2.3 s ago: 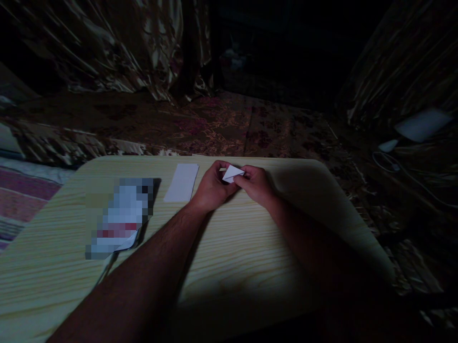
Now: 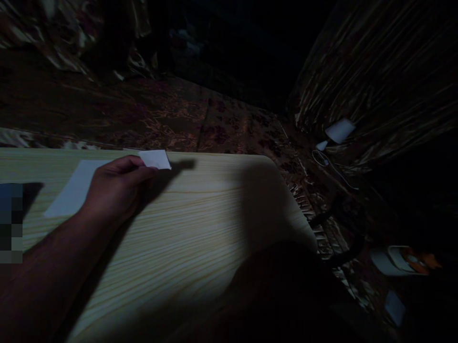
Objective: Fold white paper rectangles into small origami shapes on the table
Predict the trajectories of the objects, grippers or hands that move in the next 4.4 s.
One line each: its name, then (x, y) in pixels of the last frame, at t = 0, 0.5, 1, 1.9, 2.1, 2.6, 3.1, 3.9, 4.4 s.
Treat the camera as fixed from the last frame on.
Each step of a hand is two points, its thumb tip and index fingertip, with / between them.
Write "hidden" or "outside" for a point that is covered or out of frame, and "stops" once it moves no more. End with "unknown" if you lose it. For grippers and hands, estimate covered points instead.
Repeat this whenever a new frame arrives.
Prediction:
small folded white paper: (155, 159) (158, 167) (160, 174) (157, 183) (157, 184) (166, 186) (168, 187) stops

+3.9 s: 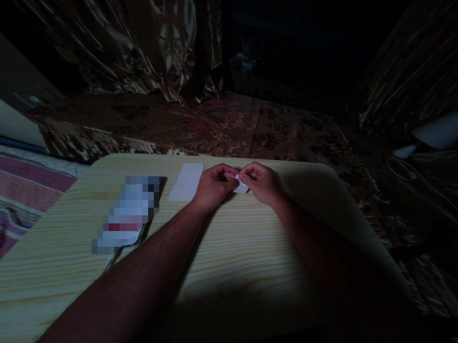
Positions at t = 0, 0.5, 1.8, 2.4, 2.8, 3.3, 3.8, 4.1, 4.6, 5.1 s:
left hand: (241, 182)/(238, 175) (240, 180)/(238, 175) (237, 175)/(233, 172) (237, 175)/(233, 172) (237, 176)/(234, 172) (236, 175)/(233, 172) (236, 176)/(233, 173) (233, 173)/(229, 170) (235, 176)/(232, 170) (236, 177)/(234, 173)

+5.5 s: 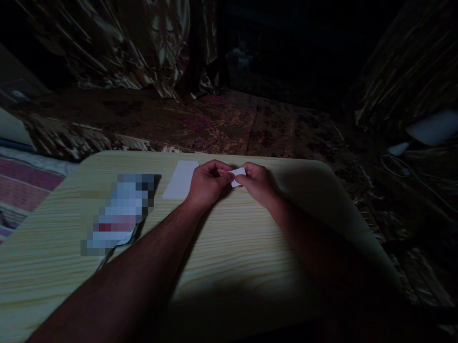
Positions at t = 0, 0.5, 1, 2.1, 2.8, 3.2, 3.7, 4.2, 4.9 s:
small folded white paper: (238, 176) (238, 177) (239, 179) (238, 176) (240, 177) (240, 180) (233, 174) (231, 169) (231, 169)
right hand: (235, 177)/(237, 176) (236, 175)/(238, 176) (237, 174)/(237, 175) (237, 177)/(237, 177) (238, 178)/(238, 176) (237, 174)/(238, 177) (238, 174)/(241, 173) (237, 172)/(243, 169) (239, 172)/(241, 169)

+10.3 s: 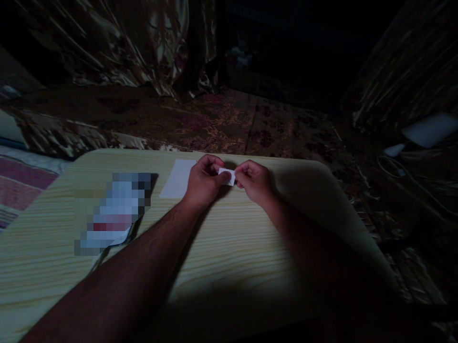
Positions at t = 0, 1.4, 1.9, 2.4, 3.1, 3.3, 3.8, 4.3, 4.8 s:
small folded white paper: (228, 175) (226, 177) (228, 176) (226, 166) (229, 167) (230, 167) (232, 166) (235, 169) (234, 169)
left hand: (231, 175)/(223, 165) (232, 177)/(222, 164) (233, 173)/(227, 161) (233, 172)/(231, 170) (237, 176)/(236, 172) (239, 176)/(238, 174) (237, 177)/(233, 179) (239, 183)/(237, 182) (239, 182)/(237, 182)

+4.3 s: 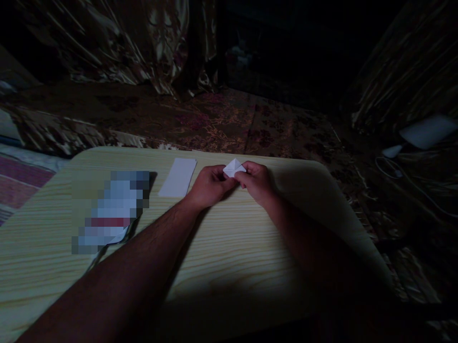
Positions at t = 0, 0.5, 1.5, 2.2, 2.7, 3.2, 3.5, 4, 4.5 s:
small folded white paper: (234, 169) (233, 169) (231, 166) (235, 171) (233, 172) (229, 172) (229, 174) (226, 175) (232, 178)
left hand: (238, 182)/(236, 182) (238, 181)/(236, 181) (236, 178)/(235, 178) (240, 183)/(236, 183) (229, 172)/(226, 172) (226, 167)/(225, 163) (227, 167)/(227, 164) (228, 168)/(227, 165) (233, 174)/(230, 167)
right hand: (236, 174)/(239, 177) (236, 174)/(237, 175) (235, 175)/(236, 176) (233, 172)/(236, 170) (236, 174)/(239, 174) (235, 173)/(236, 168) (235, 173)/(234, 167) (232, 175)/(234, 174) (233, 171)/(237, 172)

